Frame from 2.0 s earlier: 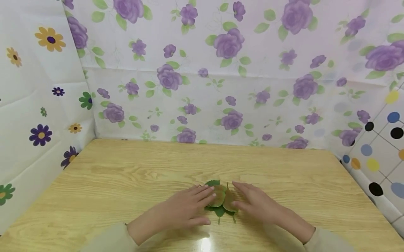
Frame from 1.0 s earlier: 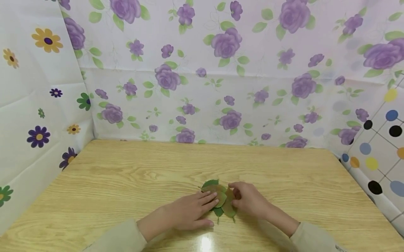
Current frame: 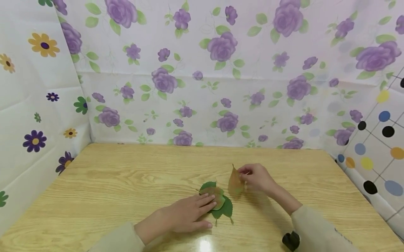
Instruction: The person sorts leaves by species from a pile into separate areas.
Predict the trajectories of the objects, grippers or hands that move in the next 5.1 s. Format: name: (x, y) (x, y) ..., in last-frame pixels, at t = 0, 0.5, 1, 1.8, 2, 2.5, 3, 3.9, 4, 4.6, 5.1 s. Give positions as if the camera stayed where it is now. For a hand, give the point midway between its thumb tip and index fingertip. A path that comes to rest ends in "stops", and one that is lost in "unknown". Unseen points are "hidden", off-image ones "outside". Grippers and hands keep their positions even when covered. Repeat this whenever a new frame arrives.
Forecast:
brown leaf with long pointed tip: (235, 183) (247, 170) (266, 168) (277, 170) stops
yellow-brown leaf with green edge: (218, 200) (218, 200) (218, 200) (218, 200) (218, 200) (218, 202) (214, 201) (210, 199) (210, 197) (211, 184) (220, 173)
right hand: (236, 173) (247, 162) (264, 161) (276, 164) stops

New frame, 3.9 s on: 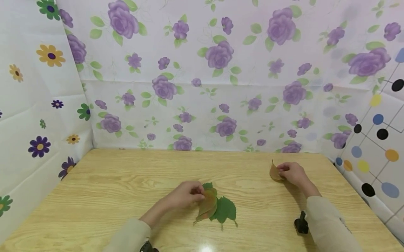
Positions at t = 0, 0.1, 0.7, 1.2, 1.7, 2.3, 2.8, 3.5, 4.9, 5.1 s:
yellow-brown leaf with green edge: (208, 201) (208, 200) (210, 187) (218, 176) (234, 165) (248, 167) (257, 170) stops
left hand: (202, 195) (201, 194) (204, 181) (211, 173) (227, 162) (239, 164) (249, 168) (251, 166) (252, 160) (243, 165)

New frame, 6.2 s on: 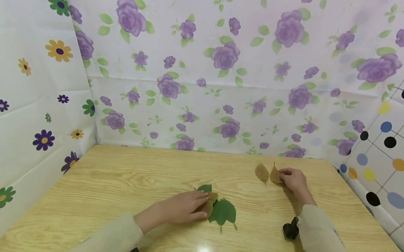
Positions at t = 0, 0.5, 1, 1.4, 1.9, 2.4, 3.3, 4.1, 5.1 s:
reddish-brown oval leaf: (213, 197) (213, 197) (213, 197) (213, 197) (213, 196) (214, 196) (223, 183) (240, 171) (247, 172)
left hand: (205, 203) (206, 205) (206, 205) (207, 206) (207, 206) (206, 208) stops
right hand: (275, 172) (277, 170) (251, 170) (218, 194) (213, 192) (213, 191) (227, 177) (242, 161) (246, 164)

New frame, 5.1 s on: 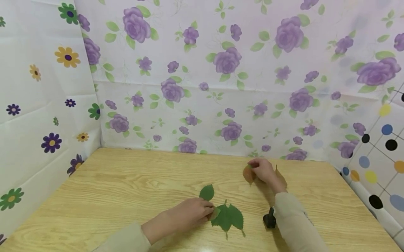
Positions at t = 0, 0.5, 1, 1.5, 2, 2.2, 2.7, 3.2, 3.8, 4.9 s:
orange-brown oval leaf: (215, 213) (214, 213) (214, 213) (210, 209) (207, 203) (207, 200) (219, 180) (228, 171) (237, 173) (237, 174)
left hand: (208, 213) (209, 213) (210, 210) (209, 205) (206, 197) (205, 191) (213, 175) (223, 165) (229, 169) (228, 170)

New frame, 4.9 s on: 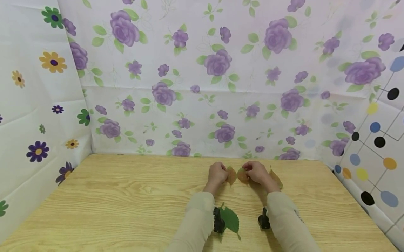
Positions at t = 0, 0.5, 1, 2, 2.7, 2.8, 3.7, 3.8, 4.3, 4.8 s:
small dark green leaf: (201, 200) (201, 200) (201, 200) (201, 200) (201, 203) (202, 203) (202, 204) (202, 203) (204, 196) (197, 192)
left hand: (222, 172) (223, 170) (223, 170) (215, 178) (204, 194) (203, 196) (202, 198) (202, 198) (201, 196) (196, 186)
right hand: (242, 170) (243, 167) (236, 161) (218, 217) stops

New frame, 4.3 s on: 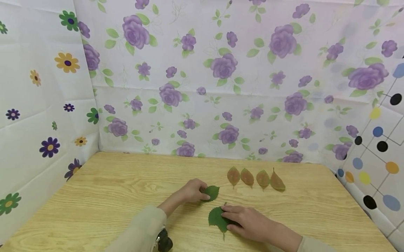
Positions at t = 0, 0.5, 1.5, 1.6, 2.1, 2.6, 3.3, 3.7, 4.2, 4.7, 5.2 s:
small dark green leaf: (211, 193) (204, 189) (159, 179) stops
green oval leaf with stem: (222, 221) (222, 221) (222, 221) (222, 221) (225, 221) (228, 218) (229, 221) (228, 219) (225, 211) (219, 200) (212, 186)
left hand: (205, 195) (200, 186) (155, 177) stops
right hand: (221, 218) (221, 218) (220, 217) (220, 216) (220, 217) (220, 211) (221, 207) (221, 204) (221, 195) (216, 187) (208, 174)

